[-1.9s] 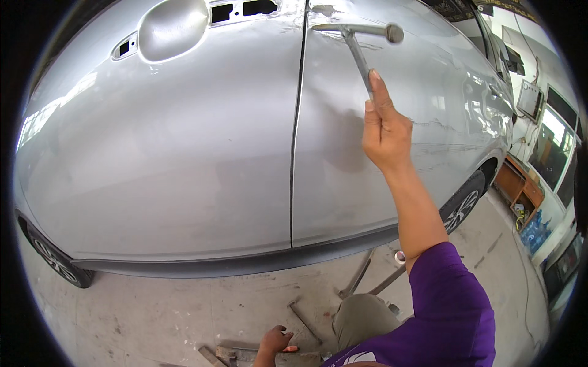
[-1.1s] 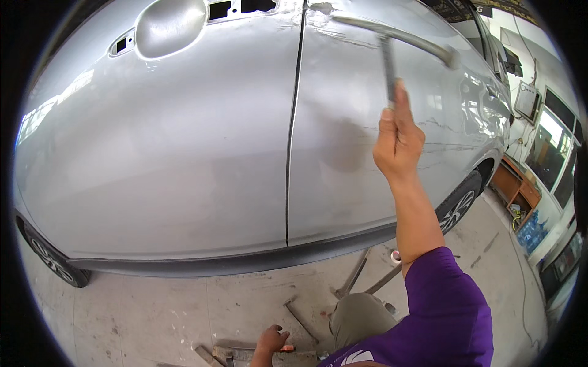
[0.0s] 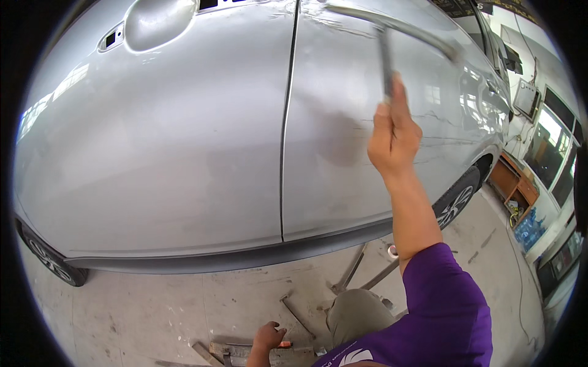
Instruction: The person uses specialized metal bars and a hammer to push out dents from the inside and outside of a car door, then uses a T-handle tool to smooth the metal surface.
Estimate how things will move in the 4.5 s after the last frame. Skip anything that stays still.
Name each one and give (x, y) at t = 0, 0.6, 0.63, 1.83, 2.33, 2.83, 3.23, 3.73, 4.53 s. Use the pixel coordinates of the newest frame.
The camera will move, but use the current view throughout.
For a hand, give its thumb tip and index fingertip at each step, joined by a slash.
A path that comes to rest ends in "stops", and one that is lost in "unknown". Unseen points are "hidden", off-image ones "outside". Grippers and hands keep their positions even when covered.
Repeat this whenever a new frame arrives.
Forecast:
T-shaped metal body hammer: (384, 40) (367, 45) (372, 44) (363, 36) (371, 37) (385, 39) (399, 93) (419, 156) (401, 102)
left hand: (285, 330)/(276, 326) (284, 331)/(275, 327) (285, 331)/(275, 327) (285, 332)/(276, 327) (284, 333)/(276, 328) (284, 333)/(275, 328) (280, 328)/(271, 324) (273, 171)/(259, 124) (322, 143)/(307, 97)
right hand: (373, 107)/(384, 74) (378, 108)/(387, 77) (383, 109)/(396, 78) (379, 102)/(391, 69) (383, 106)/(398, 74) (383, 107)/(393, 77) (384, 157)/(385, 133) (411, 202)/(400, 193) (403, 148)/(401, 125)

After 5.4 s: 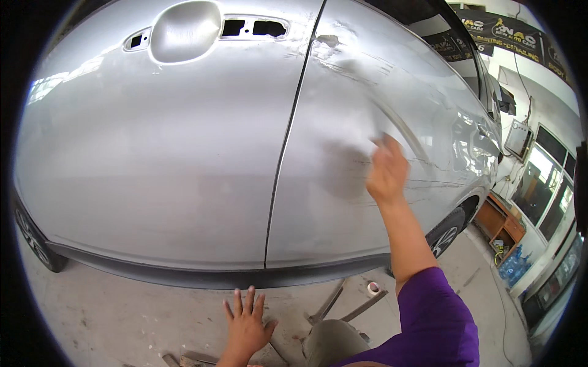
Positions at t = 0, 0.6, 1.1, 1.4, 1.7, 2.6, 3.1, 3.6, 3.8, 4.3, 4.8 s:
T-shaped metal body hammer: (384, 119) (368, 94) (361, 98) (360, 93) (374, 98) (372, 103) (389, 87) (389, 87) (385, 86) (405, 58) (406, 41)
left hand: (274, 322)/(258, 295) (258, 352)/(246, 337) (256, 352)/(245, 338) (255, 353)/(242, 339) (255, 352)/(244, 339) (251, 352)/(240, 340) (251, 352)/(240, 340) (254, 352)/(241, 340) (253, 353)/(240, 341) (249, 352)/(237, 340) (247, 354)/(236, 344)
right hand: (379, 143)/(373, 138) (380, 138)/(374, 142) (376, 137)/(370, 148) (372, 135)/(368, 149) (377, 141)/(374, 155) (378, 141)/(374, 153) (388, 128)/(383, 145) (401, 118)/(398, 134) (403, 115)/(401, 132) (414, 117)/(407, 106) (419, 89)/(415, 66)

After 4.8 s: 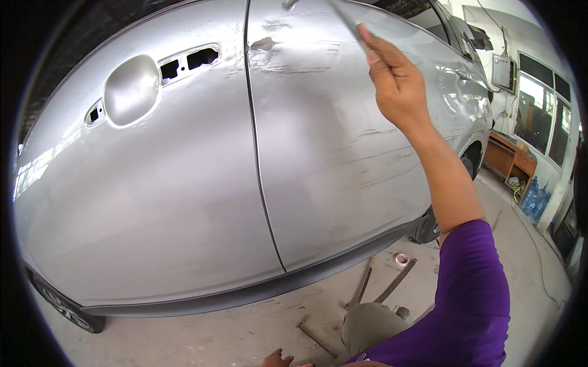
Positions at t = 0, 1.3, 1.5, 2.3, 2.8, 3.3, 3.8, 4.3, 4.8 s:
T-shaped metal body hammer: (340, 13) (334, 18) (332, 19) (322, 32) (308, 28) (306, 29) (331, 39) (360, 33) (348, 34)
right hand: (371, 57)/(359, 35) (369, 58)/(359, 34) (368, 58)/(357, 34) (362, 71)/(353, 46) (358, 64)/(349, 40) (350, 72)/(341, 50) (361, 73)/(353, 53) (371, 69)/(365, 50) (357, 85)/(352, 65)

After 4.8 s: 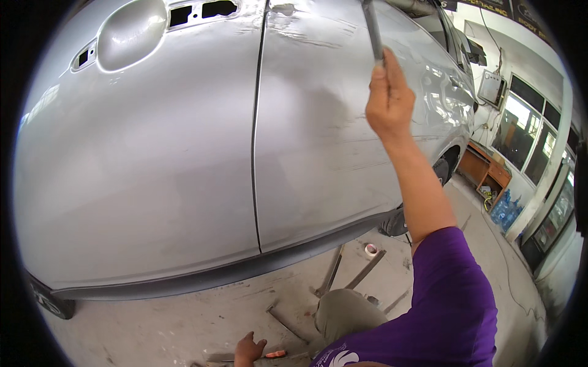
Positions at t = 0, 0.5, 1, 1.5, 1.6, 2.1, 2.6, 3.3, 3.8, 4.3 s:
T-shaped metal body hammer: (371, 18) (383, 36) (338, 30) (355, 31) (366, 33) (355, 57) (290, 306) (327, 334) (343, 360) outside
left hand: (267, 342)/(250, 332) (268, 341)/(251, 333) (266, 341)/(249, 332) (266, 342)/(249, 332) (265, 342)/(248, 332) (266, 341)/(251, 333) (265, 345)/(248, 336) (281, 361)/(265, 358) outside outside
right hand: (369, 67)/(367, 47) (367, 81)/(372, 57) (351, 76)/(353, 55) (365, 82)/(367, 64) (359, 86)/(360, 68) (361, 101)/(363, 84) (325, 306)/(319, 302) (353, 327)/(357, 321) (374, 357)/(378, 354) outside

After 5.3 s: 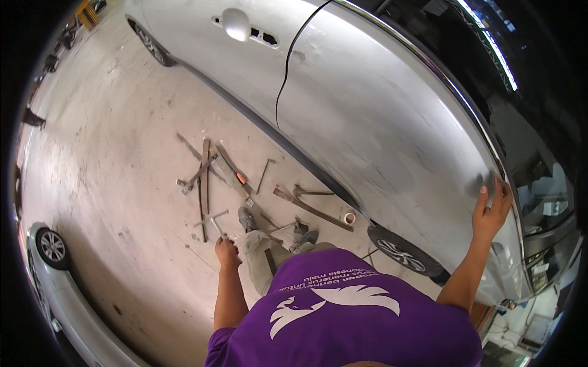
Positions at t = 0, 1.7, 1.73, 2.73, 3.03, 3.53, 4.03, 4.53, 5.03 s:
T-shaped metal body hammer: (215, 223) (275, 86) (270, 90) (275, 83) (271, 90) (262, 90) (258, 88) (257, 92) (249, 93)
left hand: (225, 234)/(228, 235) (299, 107)/(282, 101) (297, 108)/(279, 102) (302, 103)/(281, 96) (297, 106)/(274, 100) (293, 106)/(270, 101) (295, 109)/(270, 103) (292, 109)/(269, 103) (288, 110)/(265, 105)
right hand: (486, 186)/(496, 174) (489, 202)/(507, 186) stops

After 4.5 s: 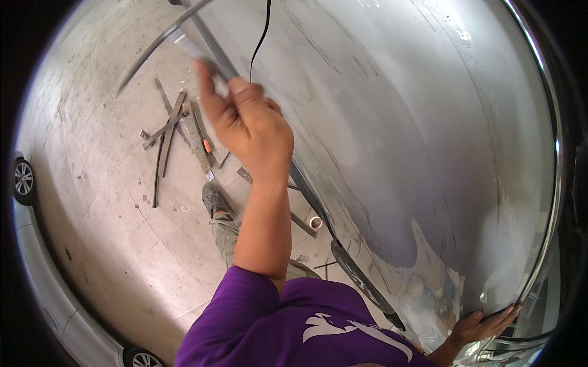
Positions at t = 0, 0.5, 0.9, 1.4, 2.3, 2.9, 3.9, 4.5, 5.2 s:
T-shaped metal body hammer: (184, 41) (173, 42) (219, 26) (228, 36) (226, 32) (204, 22) (190, 39) (231, 35) (231, 39)
left hand: (241, 81)/(207, 64) (233, 82)/(203, 66) (256, 74)/(227, 51) (259, 80)/(236, 62) (266, 76)/(235, 51) (257, 76)/(227, 54) (257, 76)/(224, 51) (272, 78)/(245, 57) (265, 82)/(247, 65)

